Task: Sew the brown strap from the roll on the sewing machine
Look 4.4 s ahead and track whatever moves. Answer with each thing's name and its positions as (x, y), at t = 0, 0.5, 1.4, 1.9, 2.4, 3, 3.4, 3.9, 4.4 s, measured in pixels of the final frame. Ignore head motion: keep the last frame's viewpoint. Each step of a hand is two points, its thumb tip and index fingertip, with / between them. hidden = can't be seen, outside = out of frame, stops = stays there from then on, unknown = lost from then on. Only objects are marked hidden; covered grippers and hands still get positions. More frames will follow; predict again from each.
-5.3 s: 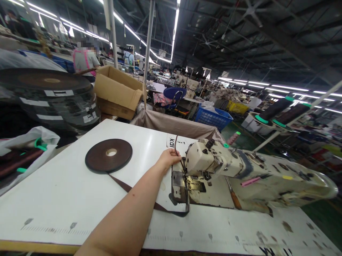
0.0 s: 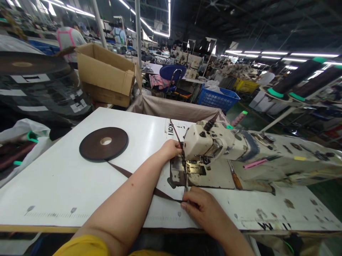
brown strap: (186, 189) (187, 199) (187, 197) (187, 196) (185, 205) (190, 196) (187, 195) (187, 205) (186, 208)
thin dark thread: hidden hidden hidden hidden hidden (170, 141) (168, 140) (161, 139) (156, 136)
left hand: (183, 150)/(179, 151) (181, 153)/(179, 153) (181, 152)/(181, 145) (181, 150)/(181, 144) (182, 151)/(181, 143) (162, 130)/(159, 129) (156, 129)/(157, 129) (146, 124)/(147, 125) (135, 120)/(137, 121)
right hand: (184, 203)/(183, 207) (184, 223)/(187, 229) (185, 198)/(190, 198) (188, 200)/(188, 210) outside (189, 195)/(187, 194) (190, 194)/(187, 195) (198, 234)/(187, 208) outside/(187, 247)

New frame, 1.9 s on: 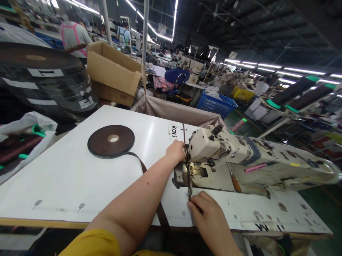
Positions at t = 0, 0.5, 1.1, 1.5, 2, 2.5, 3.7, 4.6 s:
brown strap: (190, 196) (190, 204) (194, 196) (191, 195) (191, 205) (189, 208) (188, 210) (190, 199)
thin dark thread: hidden hidden (175, 142) (174, 141) (167, 140) (163, 137) (154, 139) (146, 146)
left hand: (185, 152)/(184, 146) (185, 153)/(184, 145) (168, 131)/(164, 130) (163, 130)/(163, 130) (154, 125)/(154, 125) (145, 121)/(146, 121) (131, 115)/(134, 114) (103, 109)/(103, 104)
right hand: (192, 200)/(192, 209) outside (193, 195)/(190, 194) (194, 195)/(191, 195) (202, 232)/(191, 208) outside/(190, 245) (195, 235)/(187, 238) (191, 201)/(188, 207)

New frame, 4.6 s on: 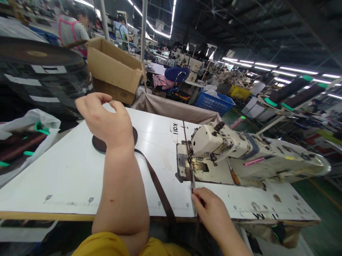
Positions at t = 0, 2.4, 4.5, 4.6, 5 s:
brown strap: (193, 192) (193, 200) hidden (194, 199) (194, 190)
thin dark thread: (152, 142) (156, 143) (144, 132) stops
left hand: (111, 106)/(112, 101) (148, 115)/(147, 116) (168, 135)/(156, 128) (167, 134)/(155, 127) (168, 136)/(157, 129)
right hand: (194, 193)/(192, 199) (203, 250)/(200, 249) unknown

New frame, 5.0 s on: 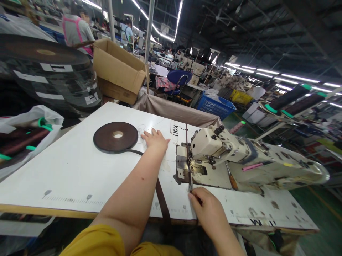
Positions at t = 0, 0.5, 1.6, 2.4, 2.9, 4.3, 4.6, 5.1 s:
brown strap: (191, 192) (191, 201) (189, 198) stops
left hand: (168, 137)/(158, 130) (167, 139)/(157, 130) (168, 138)/(155, 130) (166, 136)/(154, 126) (165, 133)/(150, 125) (168, 134)/(159, 125) (162, 133)/(149, 128) (166, 134)/(155, 127)
right hand: (191, 192)/(192, 200) (192, 203)/(194, 206) (194, 226)/(195, 230) (193, 225)/(196, 229) (189, 191)/(194, 198) (189, 195)/(193, 198) (192, 203)/(195, 207) (187, 194)/(192, 198)

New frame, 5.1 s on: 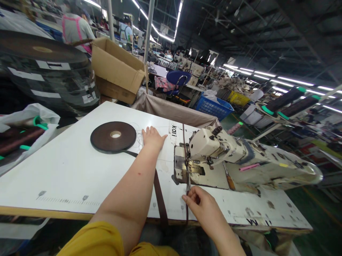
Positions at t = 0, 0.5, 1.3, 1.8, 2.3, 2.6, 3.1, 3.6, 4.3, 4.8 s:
left hand: (164, 134)/(154, 127) (165, 135)/(156, 128) (157, 134)/(146, 129) (160, 132)/(145, 127) (177, 141)/(174, 132) (178, 145)/(176, 138) (161, 137)/(148, 131) (162, 135)/(151, 125) (157, 133)/(153, 122) (154, 131)/(149, 121)
right hand: (185, 194)/(190, 199) (190, 207)/(192, 210) outside/(190, 255) (188, 198)/(192, 203) (185, 198)/(189, 202) (187, 194)/(193, 201) (193, 241)/(197, 241) (187, 193)/(191, 198) (189, 227)/(191, 231) (191, 231)/(196, 234)

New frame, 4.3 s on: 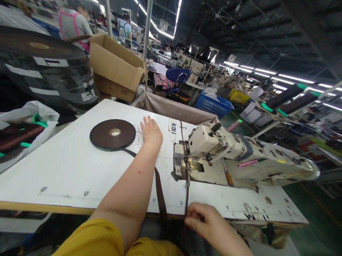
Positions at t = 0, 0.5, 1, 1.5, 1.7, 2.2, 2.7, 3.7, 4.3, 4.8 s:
left hand: (157, 130)/(153, 119) (154, 128)/(148, 118) (154, 129)/(149, 121) (156, 127)/(152, 117) (175, 141)/(171, 132) (180, 139)/(173, 129) (176, 139)/(171, 129) (164, 134)/(149, 126) stops
right hand: (188, 221)/(190, 224) (190, 225)/(196, 227) (186, 188)/(190, 194) (191, 233)/(195, 236) (186, 219)/(189, 227) (189, 197)/(193, 206) (189, 210)/(192, 214) (192, 225)/(194, 228) (186, 192)/(191, 195) outside

